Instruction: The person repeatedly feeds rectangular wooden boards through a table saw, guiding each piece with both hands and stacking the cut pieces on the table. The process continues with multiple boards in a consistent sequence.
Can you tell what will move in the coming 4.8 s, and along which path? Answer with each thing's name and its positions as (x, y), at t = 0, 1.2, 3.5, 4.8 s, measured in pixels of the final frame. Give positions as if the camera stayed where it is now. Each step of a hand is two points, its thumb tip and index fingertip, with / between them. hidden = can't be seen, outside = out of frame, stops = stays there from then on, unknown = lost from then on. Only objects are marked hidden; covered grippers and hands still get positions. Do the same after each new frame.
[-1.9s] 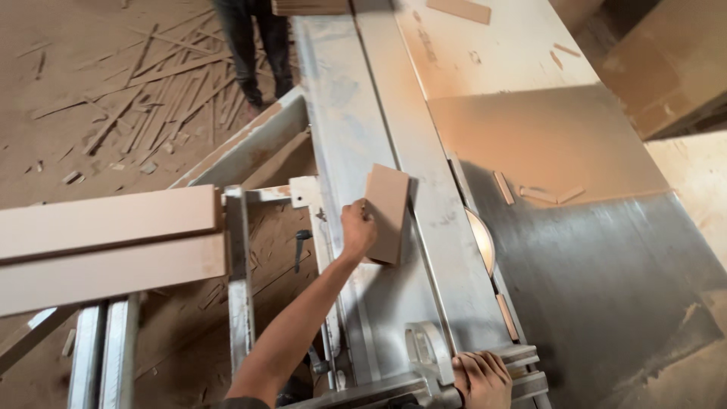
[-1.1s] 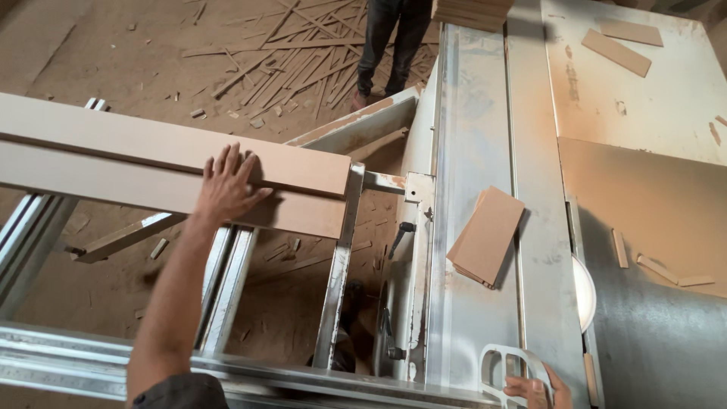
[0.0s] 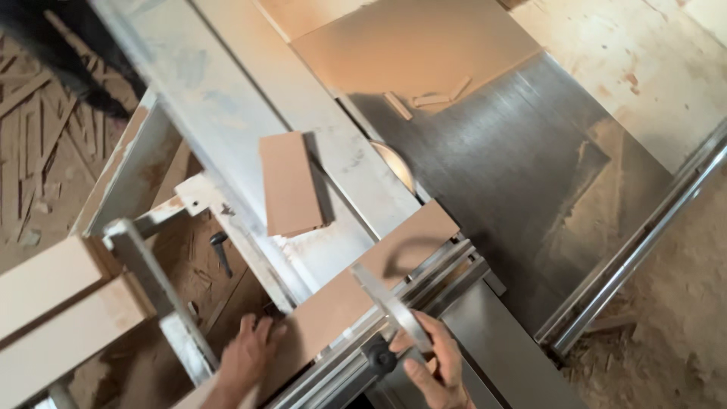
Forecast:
long wooden board: (324, 312) (346, 296) (400, 268) (547, 148)
looped metal flip stop: (392, 309) (385, 300) hidden (371, 290)
sliding saw table with metal fence: (335, 239) (334, 233) (335, 221) (335, 221)
left hand: (282, 332)/(269, 322) (273, 337)/(259, 341) (379, 84)/(390, 64) (387, 241)/(389, 227)
right hand: (409, 355)/(408, 310) (391, 346)/(391, 290) (436, 323)/(435, 292) (596, 207)/(599, 215)

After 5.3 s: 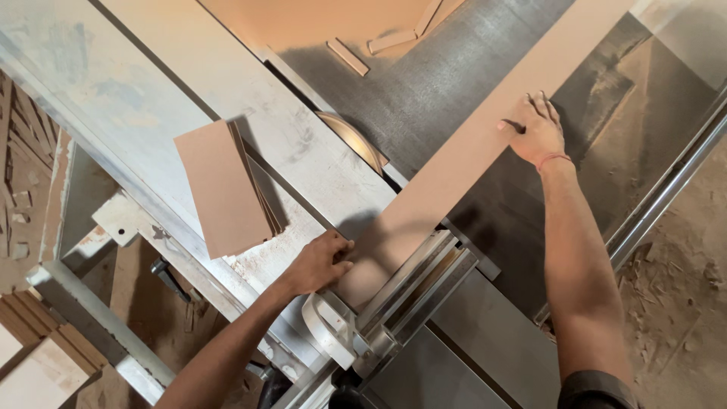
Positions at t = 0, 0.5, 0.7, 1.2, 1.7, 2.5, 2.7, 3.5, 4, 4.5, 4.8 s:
long wooden board: (491, 131) (485, 133) (486, 128) (504, 107) (575, 99) (611, 110) (593, 112) (482, 142) (472, 141) (493, 111) (539, 104)
short rectangular wood piece: hidden hidden hidden hidden (374, 246) (222, 185) (216, 188) stops
sliding saw table with metal fence: (307, 216) (312, 219) (310, 219) (302, 213) (300, 213) (292, 233) (292, 233) (292, 233) (295, 211) (297, 215) (298, 217)
left hand: (350, 267)/(347, 248) (340, 272)/(344, 248) (339, 272)/(344, 250) (340, 271)/(340, 257) (339, 265)/(337, 252) (198, 218)/(187, 201) (229, 222)/(219, 204) (343, 260)/(343, 250) (340, 269)/(338, 245) (344, 264)/(334, 253) (346, 260)/(340, 251)
right hand: (502, 128)/(528, 98) (498, 138)/(525, 101) (494, 151)/(517, 108) (484, 150)/(507, 104) (537, 149)/(555, 140) (622, 164)/(614, 168) (612, 165)/(600, 181) (504, 135)/(517, 117) (479, 153)/(498, 118) (477, 146)/(496, 111) (522, 159)/(531, 130)

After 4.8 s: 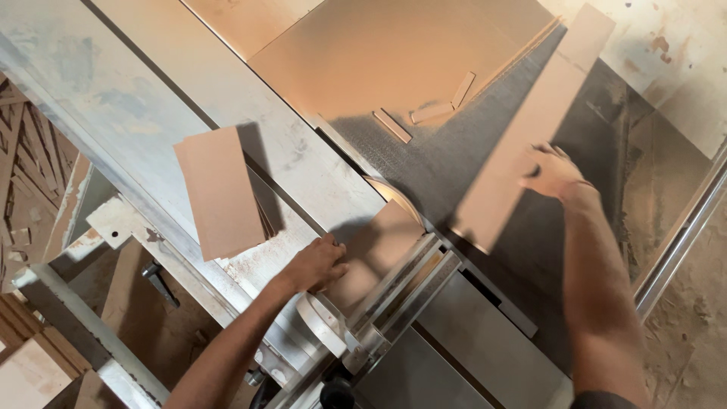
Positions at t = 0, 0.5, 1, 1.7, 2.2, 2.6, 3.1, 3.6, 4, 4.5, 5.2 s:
long wooden board: (534, 131) (545, 165) (552, 177) (438, 195) (440, 187) (456, 161) (491, 151) (525, 188) (553, 178) (479, 204) (408, 213)
short rectangular wood piece: (370, 253) (364, 228) (223, 191) (218, 194) (218, 194) (218, 194) (218, 194) (218, 194) hidden hidden hidden
short rectangular wood piece: hidden hidden hidden hidden hidden hidden (366, 259) (356, 252) (218, 190) (213, 185) (213, 185)
sliding saw table with metal fence: (304, 218) (280, 225) (280, 225) (280, 225) (302, 212) (299, 220) (299, 222) (292, 226) stops
left hand: (346, 267)/(340, 258) (322, 243)/(321, 227) (208, 207)/(192, 191) (341, 267)/(342, 247) (339, 268)/(334, 264) (340, 269)/(333, 266) (342, 266)/(334, 264) (332, 260)/(327, 252) (207, 211)/(199, 196) (332, 244)/(332, 229) (328, 263)/(339, 245)
right hand: (518, 180)/(527, 154) (518, 199)/(546, 195) (566, 215)/(559, 229) (512, 161)/(520, 157) (475, 179)/(491, 147) (468, 174)/(483, 142) (494, 179)/(504, 146) (503, 190)/(554, 186) (552, 183)/(557, 190) (495, 211)/(490, 212) (474, 175)/(487, 146)

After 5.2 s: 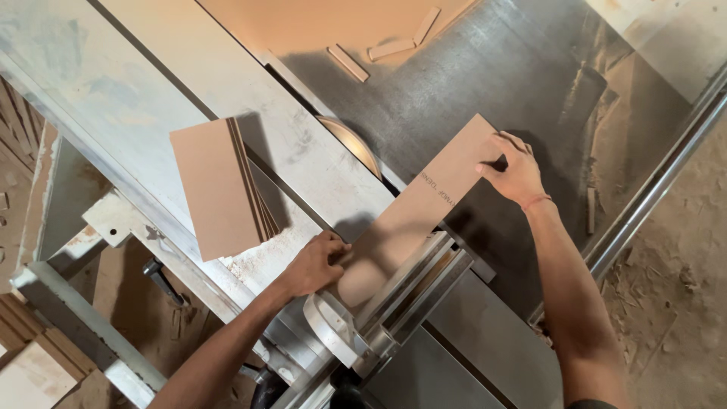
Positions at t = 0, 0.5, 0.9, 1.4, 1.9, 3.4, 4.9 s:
long wooden board: (415, 214) (416, 214) (424, 194) (498, 188) (529, 231) (381, 259) (371, 270)
short rectangular wood piece: hidden hidden hidden (371, 247) (360, 218) (209, 202) (209, 202)
sliding saw table with metal fence: (309, 216) (307, 219) (302, 221) (301, 215) (304, 223) (304, 223) (298, 239)
left hand: (336, 271)/(346, 251) (335, 267)/(339, 256) (335, 267)/(339, 255) (338, 261)/(338, 253) (318, 241)/(315, 220) (348, 271)/(351, 252) (356, 274)/(354, 265)
right hand: (481, 170)/(493, 139) (471, 177)/(481, 145) (466, 176)/(479, 145) (517, 194)/(531, 154) (514, 188)/(558, 175) (470, 290)/(464, 289) (366, 322)/(374, 318)

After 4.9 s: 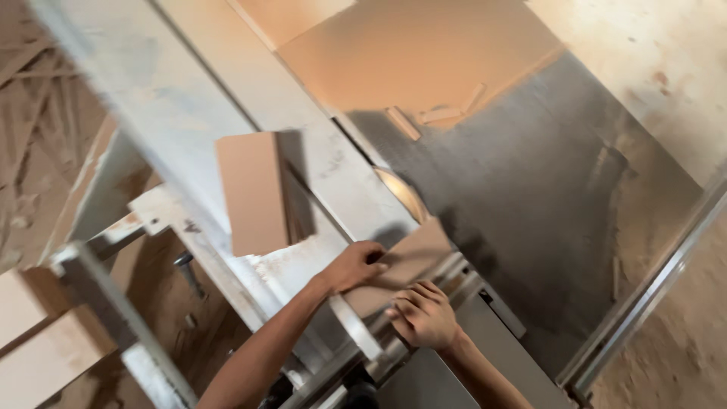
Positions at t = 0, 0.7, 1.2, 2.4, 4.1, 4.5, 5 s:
long wooden board: (398, 267) (275, 190) (280, 174) stops
long wooden board: (20, 304) (20, 304) outside (348, 298) (392, 365) (565, 257) (561, 161)
looped metal flip stop: (354, 326) (378, 306) (393, 292) (371, 321) hidden (369, 301) (369, 301)
sliding saw table with metal fence: (332, 229) (358, 243) (382, 224) (342, 234) (343, 226) stops
left hand: (384, 266)/(383, 259) (231, 217)/(211, 199) (63, 329)/(21, 299) (278, 345)/(268, 328) (237, 208)/(242, 233) (460, 362)/(452, 307) (418, 248)/(419, 234)
right hand: (390, 309)/(399, 307) (408, 292)/(412, 281) (416, 287)/(404, 260) (385, 365)/(373, 311) (412, 352)/(414, 309) (514, 335)/(518, 307) (565, 208)/(564, 207)

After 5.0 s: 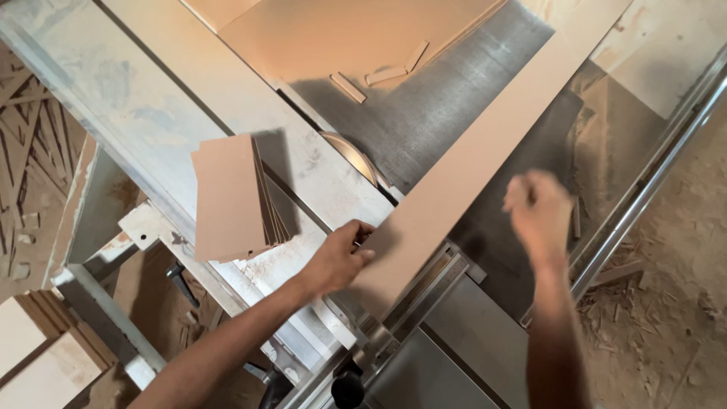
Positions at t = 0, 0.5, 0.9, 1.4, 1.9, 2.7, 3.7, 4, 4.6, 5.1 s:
long wooden board: (494, 142) (483, 136) (475, 132) (502, 102) (531, 96) (548, 112) (516, 110) (470, 132) (467, 146) (469, 141)
short rectangular wood piece: hidden hidden hidden hidden (375, 246) (355, 208) (222, 181) stops
sliding saw table with metal fence: (318, 222) (318, 222) (315, 224) (309, 214) (310, 214) (312, 205) (312, 205) (312, 205) (314, 201) (318, 201)
left hand: (373, 250)/(375, 234) (351, 256)/(352, 241) (342, 263)/(341, 254) (341, 264)/(344, 253) (341, 260)/(343, 252) (317, 231)/(316, 212) (337, 227)/(340, 221) (355, 230)/(354, 212) (340, 257)/(348, 243) (340, 254)/(343, 250)
right hand: (518, 185)/(518, 183) (470, 156)/(490, 126) (466, 162)/(484, 127) (461, 159)/(481, 123) (489, 148)/(505, 124) (590, 205)/(608, 204) (505, 150)/(500, 150) (507, 142)/(507, 146) (465, 163)/(487, 129) (458, 159)/(479, 125)

